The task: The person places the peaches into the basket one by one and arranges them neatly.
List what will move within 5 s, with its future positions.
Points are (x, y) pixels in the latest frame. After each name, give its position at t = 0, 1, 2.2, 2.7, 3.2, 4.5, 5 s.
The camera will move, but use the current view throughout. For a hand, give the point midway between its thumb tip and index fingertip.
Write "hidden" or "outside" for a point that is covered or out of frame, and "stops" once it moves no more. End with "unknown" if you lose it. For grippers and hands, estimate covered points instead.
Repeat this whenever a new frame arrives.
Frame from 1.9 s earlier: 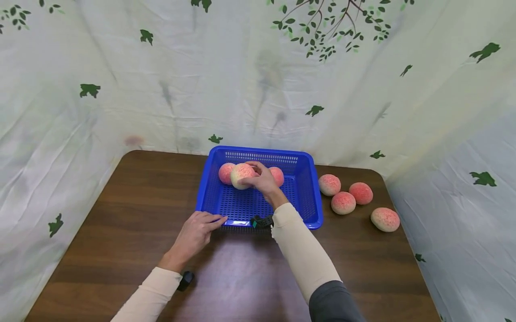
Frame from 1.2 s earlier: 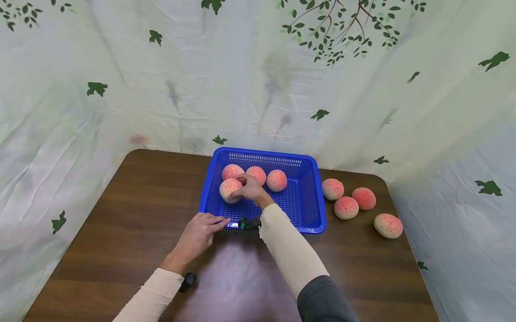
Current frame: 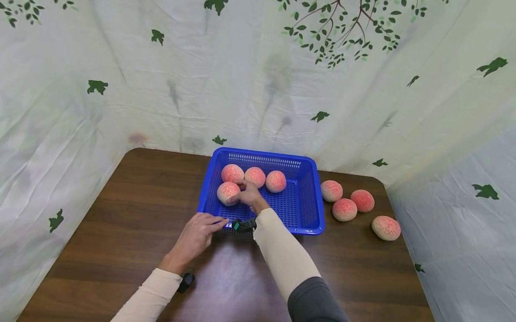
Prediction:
left hand: (213, 223) (221, 225) (222, 223) (228, 224) stops
right hand: (223, 192) (221, 193) (254, 178) (299, 178) (369, 208) (381, 220) (381, 214)

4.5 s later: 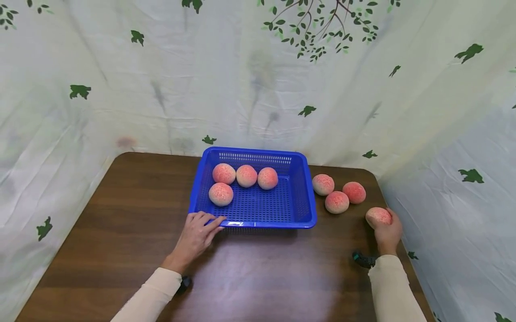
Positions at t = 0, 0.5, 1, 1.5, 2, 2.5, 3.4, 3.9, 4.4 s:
pink and cream peach: (379, 218) (378, 213) (353, 197) (323, 183) (290, 177) (264, 178) (247, 188) (245, 194) (244, 195)
right hand: (373, 212) (372, 206) (346, 191) (315, 177) (281, 172) (255, 175) (239, 184) (235, 191) (236, 191)

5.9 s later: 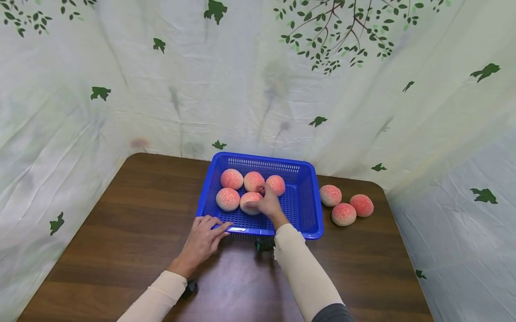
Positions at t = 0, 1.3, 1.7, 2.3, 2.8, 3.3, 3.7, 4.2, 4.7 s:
pink and cream peach: (343, 215) (343, 215) (344, 214) (343, 213) (346, 211) (347, 204) (341, 198) (319, 192) (292, 191)
right hand: (244, 195) (337, 192) (336, 207) (334, 210) (339, 208) (339, 200) (332, 195) (311, 189) (283, 187)

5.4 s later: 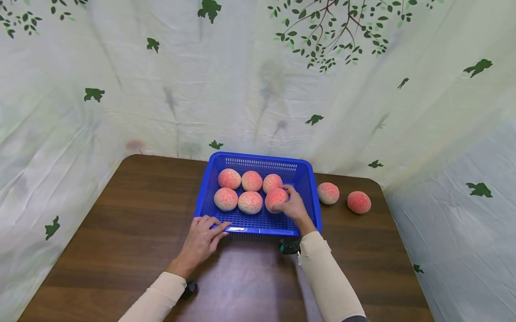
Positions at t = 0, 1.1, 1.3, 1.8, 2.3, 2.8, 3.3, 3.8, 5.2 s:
right hand: (268, 197) (265, 202) (264, 203) (269, 198) (294, 187) (344, 187) (357, 196) (353, 199) (348, 193)

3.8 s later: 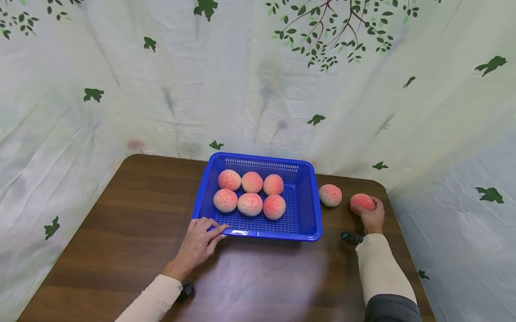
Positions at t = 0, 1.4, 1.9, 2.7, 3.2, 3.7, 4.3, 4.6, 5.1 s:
reddish pink peach: (362, 205) (355, 199) (319, 198) (269, 210) (256, 216) (250, 217) (236, 218) stops
right hand: (357, 201) (350, 196) (314, 194) (260, 207) (246, 214) (239, 216) (225, 216) stops

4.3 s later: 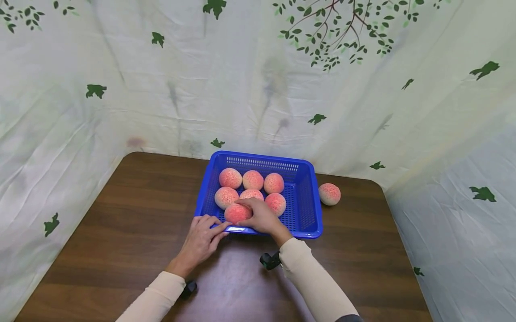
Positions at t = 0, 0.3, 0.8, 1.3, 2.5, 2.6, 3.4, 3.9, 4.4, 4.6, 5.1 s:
pink and cream peach: (330, 194) (330, 194) (330, 194) (330, 194) (330, 194) (330, 194) (330, 194) (330, 194) (337, 194) (340, 192) (336, 192)
right hand: (227, 212) (224, 212) (228, 212) (230, 209) (298, 188) (305, 187) (325, 188) (322, 191) (331, 190) stops

